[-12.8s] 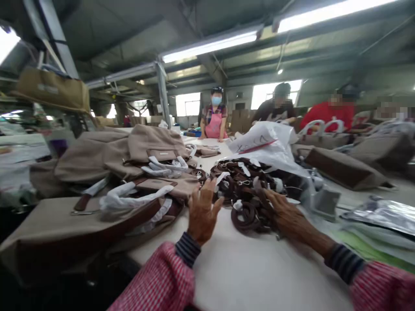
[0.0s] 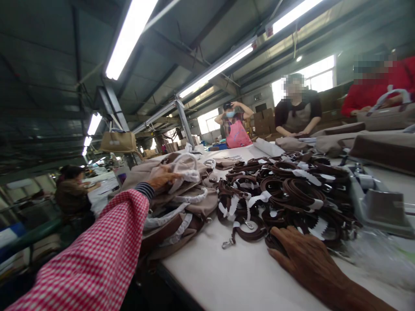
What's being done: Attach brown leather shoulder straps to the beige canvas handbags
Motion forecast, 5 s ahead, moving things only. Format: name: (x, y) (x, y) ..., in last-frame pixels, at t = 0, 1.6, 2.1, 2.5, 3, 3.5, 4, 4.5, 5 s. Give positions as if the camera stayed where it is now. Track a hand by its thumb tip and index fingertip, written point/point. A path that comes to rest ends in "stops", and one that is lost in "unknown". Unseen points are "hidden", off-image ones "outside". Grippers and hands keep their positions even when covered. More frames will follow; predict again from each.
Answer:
beige canvas handbag: (170, 171) (172, 173) (157, 211) (234, 268) (223, 275) (225, 274) (227, 278) (228, 278) (230, 283)
coiled brown leather strap: (280, 242) (283, 241) (284, 246) (288, 252) (297, 263) stops
left hand: (186, 178)/(177, 183) (173, 160)/(168, 161) (156, 130)/(149, 135) outside (285, 271)/(279, 291) (214, 238)/(210, 245) (214, 233)/(234, 223) (270, 231)/(275, 228) (283, 235)/(276, 218)

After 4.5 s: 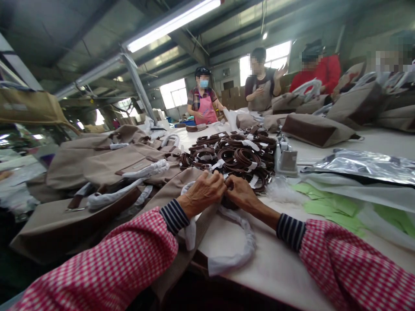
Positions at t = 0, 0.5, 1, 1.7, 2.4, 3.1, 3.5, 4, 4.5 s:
beige canvas handbag: (185, 226) (187, 229) (190, 228) (192, 230) (183, 230) (181, 236) (187, 244) (182, 248) (175, 239)
left hand: (218, 186)/(223, 184) (227, 188)/(225, 177) (222, 173)/(218, 176) (221, 177)/(219, 172) (203, 215)/(214, 213) (205, 199)/(207, 200) (215, 222)/(213, 220) (209, 218)/(199, 218) (195, 212)/(181, 209)
right hand: (228, 191)/(226, 189) (228, 189)/(229, 192) (226, 183)/(227, 187) (217, 236)/(217, 242) (218, 239)/(216, 240) (224, 232)/(211, 235) unknown

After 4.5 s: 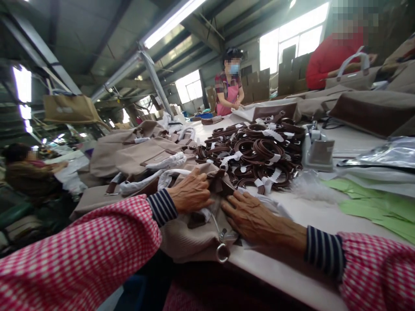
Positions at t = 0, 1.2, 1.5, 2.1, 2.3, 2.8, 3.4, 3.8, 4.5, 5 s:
beige canvas handbag: (193, 226) (195, 246) (218, 261) (203, 249) (200, 237) (202, 238) (204, 240) (203, 240) (210, 237) (209, 207)
left hand: (212, 203)/(198, 199) (230, 209)/(212, 202) (246, 211)/(229, 214) (222, 198)/(219, 202) (215, 194)/(216, 195) (211, 186)/(219, 178) (207, 183)/(217, 175) (207, 183)/(217, 180) (225, 215)/(229, 214) (228, 210)/(226, 218)
right hand: (231, 218)/(227, 214) (248, 249)/(242, 246) unknown

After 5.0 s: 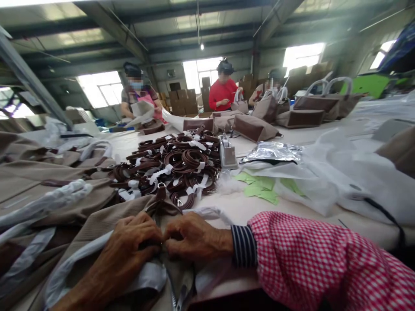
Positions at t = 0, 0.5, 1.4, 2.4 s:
beige canvas handbag: (130, 251) (142, 263) (147, 274) (139, 243)
small green paper tag: hidden (252, 189) (234, 183) hidden
left hand: (159, 240)/(158, 251) (164, 243)/(168, 249) (166, 250)/(167, 257) (154, 256)/(175, 252)
right hand: (167, 249)/(164, 253) (258, 193)/(258, 197) (231, 183)/(233, 189) unknown

